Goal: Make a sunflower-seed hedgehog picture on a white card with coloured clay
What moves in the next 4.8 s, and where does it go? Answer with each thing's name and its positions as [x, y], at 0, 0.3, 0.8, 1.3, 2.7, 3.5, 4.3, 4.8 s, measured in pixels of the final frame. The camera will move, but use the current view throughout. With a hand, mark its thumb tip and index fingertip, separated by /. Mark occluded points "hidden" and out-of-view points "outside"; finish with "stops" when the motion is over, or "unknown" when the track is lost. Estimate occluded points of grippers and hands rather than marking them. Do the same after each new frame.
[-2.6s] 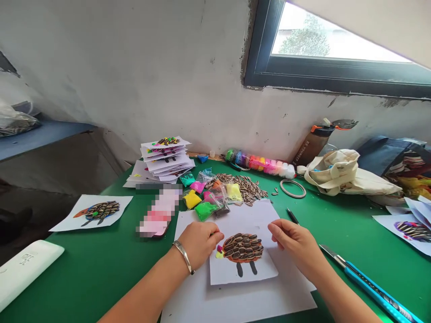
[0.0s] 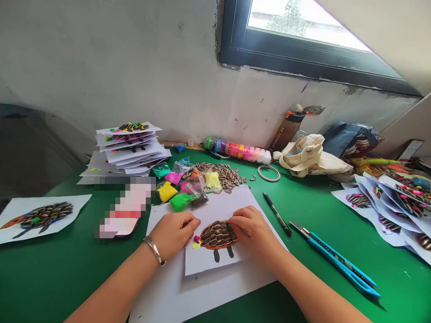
left hand: [199, 219]/[195, 234] [199, 220]/[194, 235] [199, 220]/[194, 236] [199, 220]/[193, 237] [202, 212]/[210, 228] [206, 220]/[223, 245] [199, 211]/[209, 229] [191, 207]/[196, 213]
right hand: [235, 224]/[225, 226] [232, 223]/[228, 227] [234, 226]/[226, 228] [233, 229]/[224, 232] [205, 233]/[197, 221] [208, 237]/[198, 230] [232, 210]/[228, 223] [243, 212]/[239, 217]

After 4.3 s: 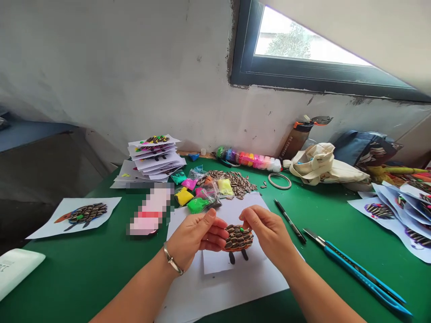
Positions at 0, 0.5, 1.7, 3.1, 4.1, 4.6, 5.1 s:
bag of dark pink clay: [202, 192] [202, 192] [202, 192] [202, 192] [202, 192] [212, 179] [212, 214]
left hand: [219, 210]/[227, 228] [211, 207]/[214, 214] [213, 210]/[214, 215] [214, 211]/[214, 216] [211, 218]/[214, 223] [205, 207]/[205, 214] [218, 211]/[217, 213]
right hand: [247, 211]/[243, 224] [257, 214]/[254, 219] [251, 234]/[238, 231] [261, 221]/[251, 217] [224, 190]/[231, 201] [219, 179]/[219, 185] [233, 208]/[233, 212]

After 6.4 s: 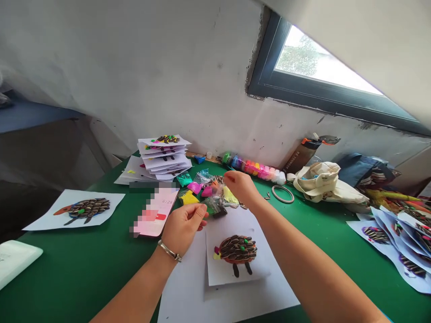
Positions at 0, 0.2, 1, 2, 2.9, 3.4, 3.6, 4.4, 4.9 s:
bag of yellow clay: [189, 198] [189, 198] [210, 189] [225, 226] [223, 231] [227, 235] [228, 234] [224, 227] [223, 230]
left hand: [208, 205]/[208, 211] [210, 206]/[210, 214] [210, 210]/[201, 194] [226, 222]/[226, 218] [232, 228]/[225, 223] [235, 233]/[228, 226] [234, 230]/[228, 224] [231, 224]/[224, 218] [233, 227]/[228, 223]
right hand: [225, 180]/[223, 185] [193, 192]/[199, 195] [218, 185]/[214, 175] [242, 224]/[239, 226] [243, 226]/[238, 236] [242, 233]/[240, 241] [244, 225]/[241, 231] [237, 238]/[229, 225] [238, 234]/[236, 236]

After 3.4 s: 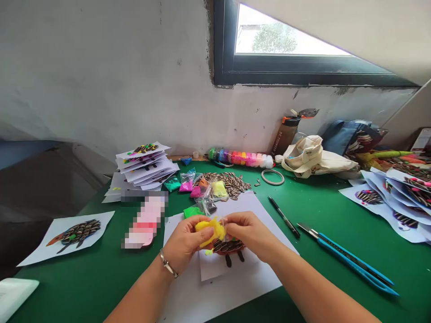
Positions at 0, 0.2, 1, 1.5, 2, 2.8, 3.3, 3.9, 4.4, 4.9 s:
bag of yellow clay: [210, 231] [210, 230] [205, 225] [205, 228] [206, 227] [202, 223] [203, 225] [199, 212] [193, 204] [190, 207]
small piece of yellow clay: hidden hidden hidden hidden [226, 227] [229, 215] [225, 221] [240, 198] [238, 202] hidden
left hand: [216, 228]/[213, 222] [214, 226]/[212, 221] [211, 221]/[207, 216] [213, 223]/[212, 219] [214, 223]/[212, 220] [209, 216]/[205, 214] [208, 217]/[206, 216] [197, 207]/[198, 203] [201, 199]/[197, 185] [230, 215]/[231, 211]
right hand: [223, 227]/[222, 235] [224, 219]/[223, 224] [216, 233]/[211, 222] [219, 228]/[219, 230] [222, 229]/[229, 234] [233, 205]/[236, 213] [227, 217]/[233, 218] [238, 204]/[240, 197] [241, 200]/[238, 203] [228, 220]/[217, 225]

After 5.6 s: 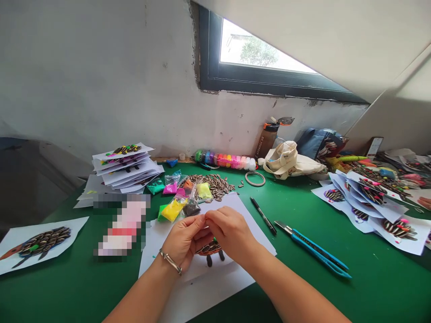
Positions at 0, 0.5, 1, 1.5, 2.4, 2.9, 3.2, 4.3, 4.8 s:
left hand: [210, 218]/[211, 218] [209, 216]/[212, 226] [207, 217]/[211, 221] [208, 217]/[211, 221] [209, 219]/[211, 225] [208, 219]/[211, 229] [208, 218]/[211, 226] stops
right hand: [210, 220]/[207, 228] [209, 220]/[203, 216] [207, 223]/[199, 220] [211, 223]/[203, 224] [210, 224]/[206, 228] [210, 227]/[205, 226] [211, 223]/[208, 230] [212, 226]/[207, 232] [211, 225]/[210, 234]

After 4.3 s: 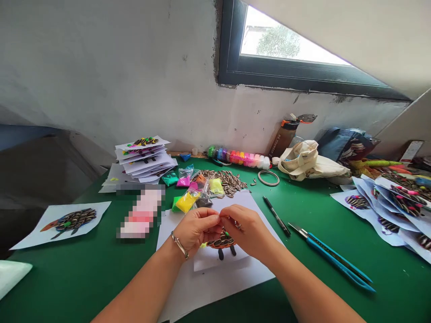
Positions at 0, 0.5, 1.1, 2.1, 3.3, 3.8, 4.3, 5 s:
left hand: [225, 216]/[222, 218] [226, 216]/[223, 217] [223, 212]/[221, 212] [221, 210]/[218, 209] [219, 207]/[213, 219] [217, 205]/[213, 219] [219, 207]/[215, 219] [218, 208]/[216, 213]
right hand: [225, 219]/[221, 225] [225, 218]/[223, 227] [229, 213]/[221, 209] [234, 207]/[225, 204] [227, 213]/[232, 222] [231, 215]/[235, 224] [231, 224]/[229, 228] [227, 223]/[221, 224]

